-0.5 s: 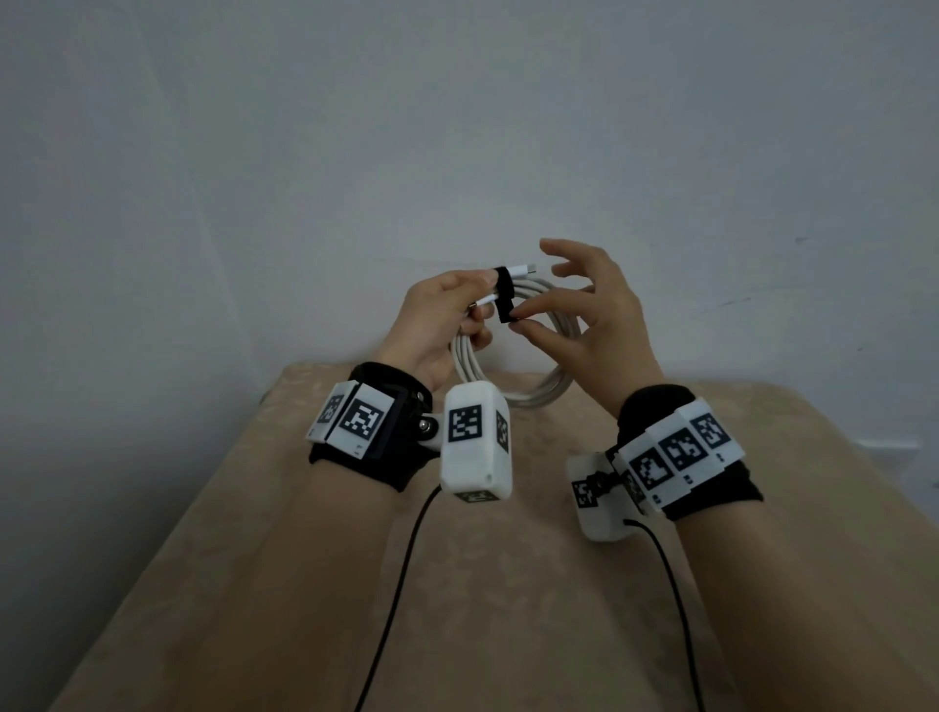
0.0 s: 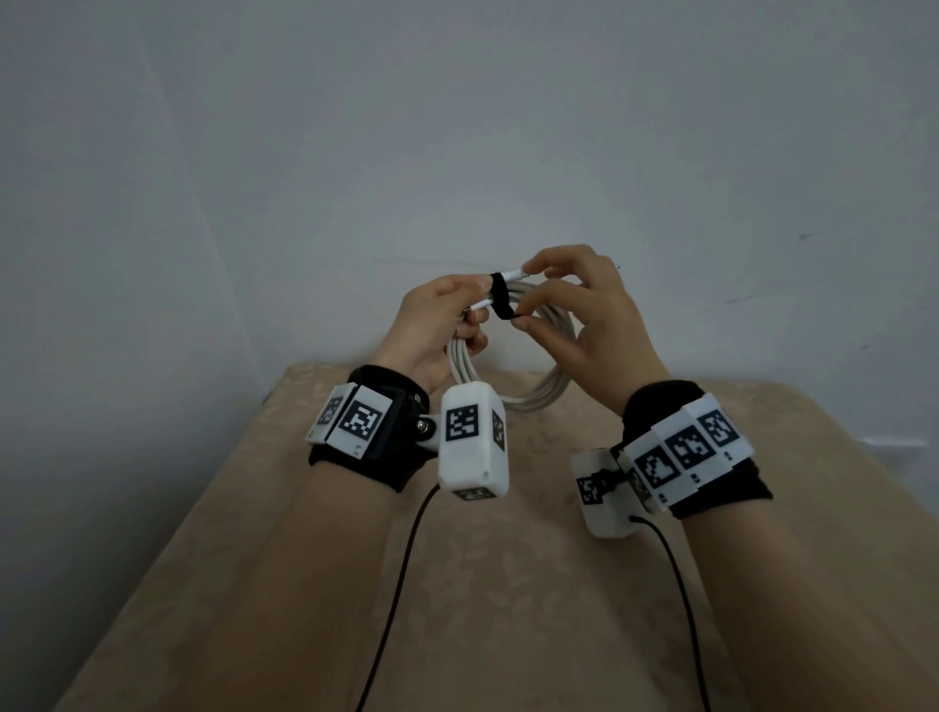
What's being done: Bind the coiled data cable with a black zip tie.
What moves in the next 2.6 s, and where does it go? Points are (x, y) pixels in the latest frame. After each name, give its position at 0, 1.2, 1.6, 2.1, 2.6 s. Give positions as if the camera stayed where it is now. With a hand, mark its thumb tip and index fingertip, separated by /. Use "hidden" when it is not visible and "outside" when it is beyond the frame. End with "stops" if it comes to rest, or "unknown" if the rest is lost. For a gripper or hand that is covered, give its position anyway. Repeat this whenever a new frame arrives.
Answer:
coiled white data cable: (511, 344) (511, 355) (515, 349) (520, 355) (509, 408)
black cable tie: (500, 295) (534, 314) (539, 311) (533, 306) (508, 359)
left hand: (488, 282)/(494, 286) (527, 298)/(530, 303) (533, 296)/(534, 290) (531, 299)/(517, 299) (472, 381)/(473, 348)
right hand: (518, 317)/(524, 317) (541, 300)/(534, 296) (543, 303)/(523, 308) (550, 289)/(518, 307) (540, 378)/(536, 384)

